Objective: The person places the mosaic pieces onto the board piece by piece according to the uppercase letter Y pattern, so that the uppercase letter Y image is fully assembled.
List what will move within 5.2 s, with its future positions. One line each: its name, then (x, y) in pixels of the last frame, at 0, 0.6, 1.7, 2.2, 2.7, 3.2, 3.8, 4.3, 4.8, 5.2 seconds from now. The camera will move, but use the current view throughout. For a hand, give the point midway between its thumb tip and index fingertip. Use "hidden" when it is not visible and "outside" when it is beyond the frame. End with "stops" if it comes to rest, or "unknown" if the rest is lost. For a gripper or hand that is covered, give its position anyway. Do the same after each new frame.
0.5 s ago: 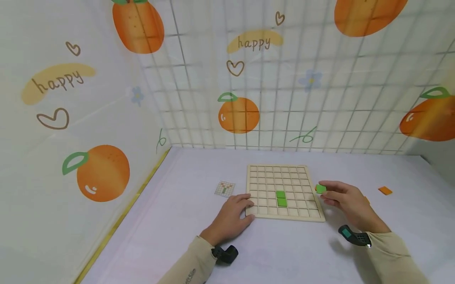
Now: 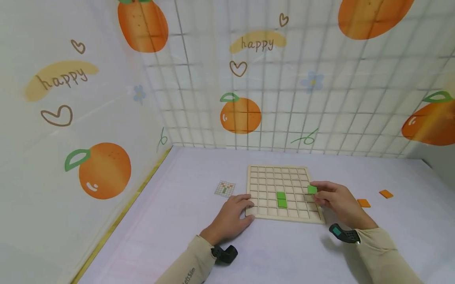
green square mosaic tile: (312, 190) (296, 183) (286, 183) (284, 185) (283, 185) (283, 185) (280, 188) stops
right hand: (311, 188) (295, 183) (286, 182) (284, 183) stops

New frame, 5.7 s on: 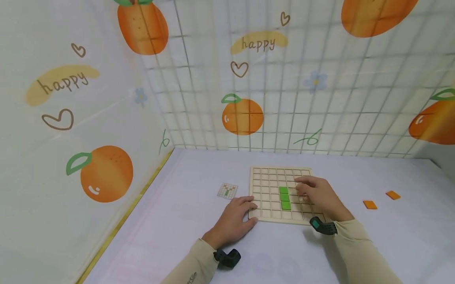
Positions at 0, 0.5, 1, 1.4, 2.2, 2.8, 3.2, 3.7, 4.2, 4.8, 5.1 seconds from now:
orange square mosaic tile: (333, 199) (333, 199) (333, 199) (333, 199) (333, 199) (334, 199) (334, 198) (336, 194) (340, 188) stops
right hand: (295, 182) (320, 180) (333, 185) (333, 191) (331, 199) (332, 199) (333, 197) (335, 192) (340, 185) stops

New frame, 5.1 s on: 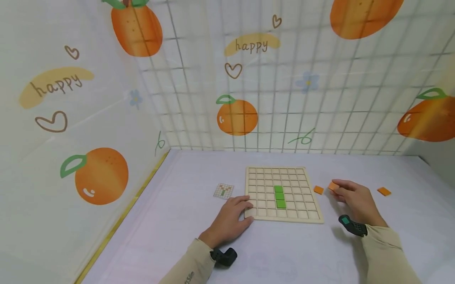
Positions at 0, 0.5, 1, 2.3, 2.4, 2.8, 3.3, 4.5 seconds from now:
orange square mosaic tile: (333, 186) (334, 186) (329, 183) (307, 185) (307, 184) (302, 183) (295, 180) (286, 182)
right hand: (332, 183) (330, 183) (327, 181) (307, 181) (306, 181) (302, 180) (294, 177) (287, 181)

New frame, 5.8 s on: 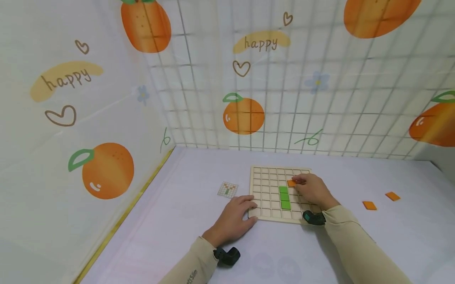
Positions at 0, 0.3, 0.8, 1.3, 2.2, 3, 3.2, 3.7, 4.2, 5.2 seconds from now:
orange square mosaic tile: hidden hidden hidden hidden hidden (324, 192) (324, 192) (324, 192) (325, 192) (329, 184)
right hand: (292, 182) (292, 181) (294, 181) (294, 181) (302, 179) (327, 182) (327, 186) (323, 189) (323, 192) (330, 182)

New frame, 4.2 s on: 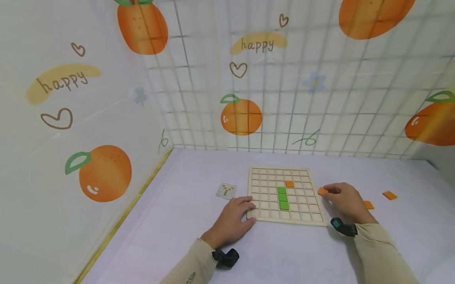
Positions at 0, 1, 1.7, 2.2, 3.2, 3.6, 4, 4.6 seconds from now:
orange square mosaic tile: (323, 192) (327, 184) (322, 184) (323, 183) (308, 185) (305, 181) (303, 178) (300, 177)
right hand: (322, 192) (328, 182) (322, 181) (321, 180) (307, 182) (304, 179) (301, 175) (299, 174)

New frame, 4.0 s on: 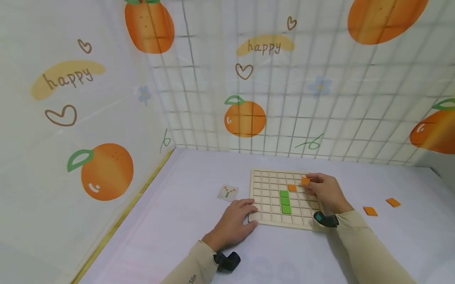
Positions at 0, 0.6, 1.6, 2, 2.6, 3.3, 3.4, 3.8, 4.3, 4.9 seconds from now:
right hand: (304, 179) (302, 178) (299, 178) (298, 179) (298, 180) (298, 179) (299, 179) (311, 179) (339, 187) (374, 196)

